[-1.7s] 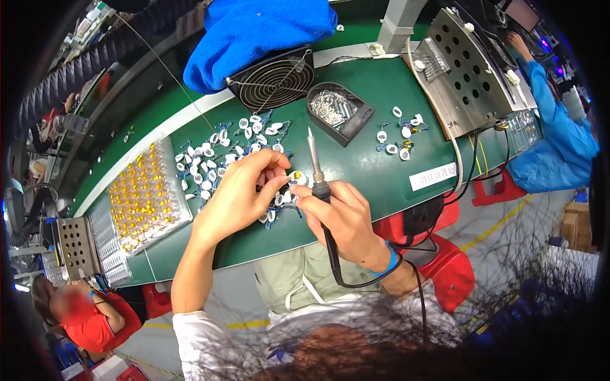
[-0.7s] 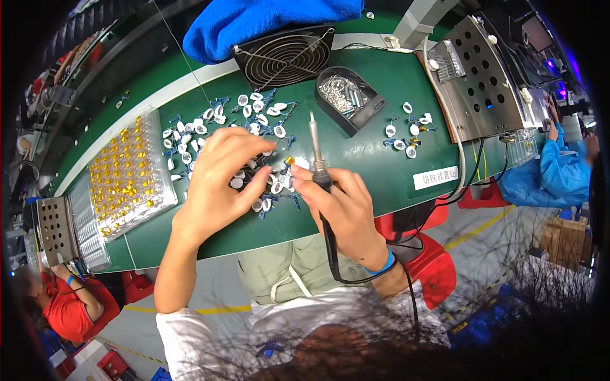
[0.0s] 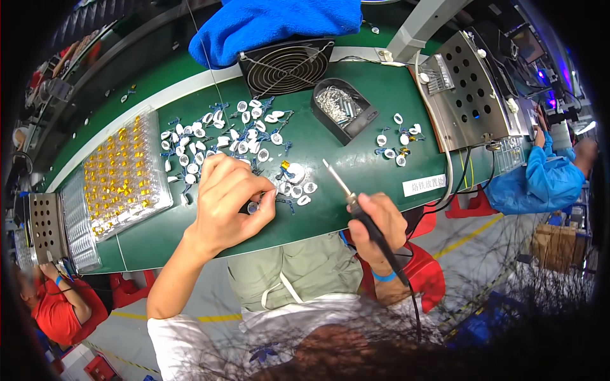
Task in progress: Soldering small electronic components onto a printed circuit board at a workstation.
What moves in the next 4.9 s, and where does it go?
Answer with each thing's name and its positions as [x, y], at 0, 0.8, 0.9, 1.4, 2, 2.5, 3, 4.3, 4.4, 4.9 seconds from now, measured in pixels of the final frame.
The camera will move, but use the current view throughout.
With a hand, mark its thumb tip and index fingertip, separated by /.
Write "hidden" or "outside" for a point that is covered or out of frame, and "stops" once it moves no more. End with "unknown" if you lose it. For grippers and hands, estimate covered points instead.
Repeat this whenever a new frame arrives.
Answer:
soldering iron: [357, 211] [329, 221] [328, 221] [333, 220] stops
earbud shell with circuit board and gold battery: [285, 169] [285, 169] [285, 169] [285, 169] [291, 174] stops
thin solder wire: [211, 71] [209, 82] [209, 83] [179, 79] stops
left hand: [264, 189]/[266, 189] [258, 190]/[260, 190] [258, 189]/[261, 189] [231, 166]/[234, 157] [280, 176]/[284, 165] [278, 185]/[284, 170] stops
right hand: [346, 222]/[359, 194] [318, 228]/[330, 209] [318, 228]/[329, 210] [320, 227]/[335, 208] [325, 229]/[341, 207] [319, 229]/[334, 208] stops

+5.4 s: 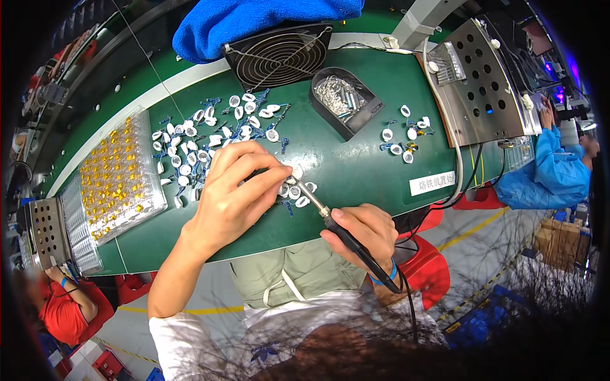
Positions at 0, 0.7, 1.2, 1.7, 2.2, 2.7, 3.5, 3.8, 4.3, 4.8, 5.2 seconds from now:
soldering iron: [331, 223] [329, 223] [329, 223] [329, 222] [345, 217] [339, 216] stops
right hand: [321, 233]/[335, 211] [319, 232]/[333, 210] [320, 232]/[332, 211] [319, 233]/[332, 211] [331, 233]/[347, 200] [327, 229]/[342, 205] stops

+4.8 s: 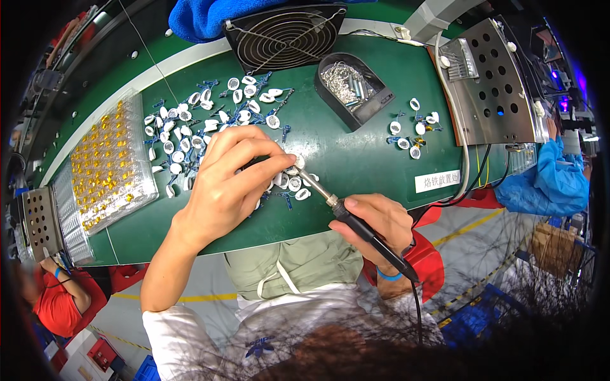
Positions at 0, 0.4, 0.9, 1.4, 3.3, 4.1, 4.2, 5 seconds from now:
soldering iron: [341, 211] [338, 210] [338, 210] [340, 211] [341, 212] [396, 164] [392, 165] [456, 186]
earbud shell with circuit board and gold battery: [292, 169] [291, 169] [291, 169] [291, 169] [291, 169] [189, 130] [149, 113] hidden
right hand: [329, 226]/[346, 202] [327, 225]/[343, 201] [327, 225]/[344, 201] [328, 226]/[347, 202] [330, 228]/[347, 203] [371, 166]/[386, 142] [370, 167]/[382, 144] [442, 190]/[462, 172]

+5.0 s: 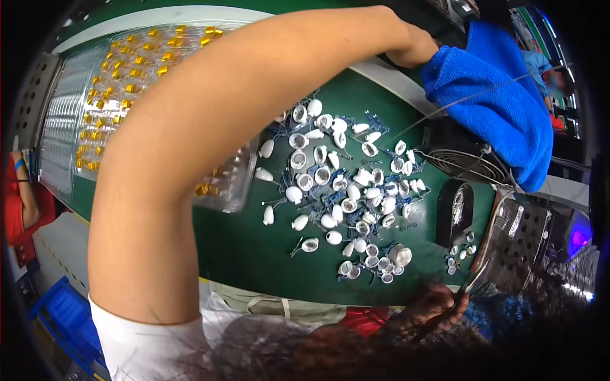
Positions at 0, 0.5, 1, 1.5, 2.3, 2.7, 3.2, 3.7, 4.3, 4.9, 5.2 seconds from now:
soldering iron: [457, 300] [442, 290] [439, 282] [434, 278] [436, 285] [450, 283] [472, 258] [482, 280] [440, 274] [418, 252] [421, 253]
earbud shell with circuit board and gold battery: [456, 264] [456, 264] [456, 264] [456, 264] [456, 264] [456, 264] [456, 264] [474, 269] [406, 266] [391, 243] [391, 246]
white earbud shell: hidden [335, 41] [289, 55] [330, 88] hidden hidden hidden hidden hidden hidden hidden
white earbud shell with circuit board: hidden [360, 36] [327, 45] [378, 39] hidden hidden hidden hidden hidden hidden hidden
left hand: [411, 63]/[427, 64] [355, 35]/[362, 33] [310, 45]/[326, 33] [362, 57]/[369, 44] outside outside [307, 176]/[317, 170] [404, 238]/[421, 237] [390, 266]/[400, 259] [359, 240]/[390, 244] [363, 244]/[391, 247]
right hand: [449, 299]/[465, 292] [434, 288]/[451, 279] [427, 281]/[444, 275] [424, 276]/[438, 268] [425, 280]/[441, 272] [438, 276]/[449, 275] [459, 261]/[472, 253] [462, 267]/[482, 271] [401, 274]/[432, 273] [389, 256]/[411, 256] [390, 257]/[412, 257]

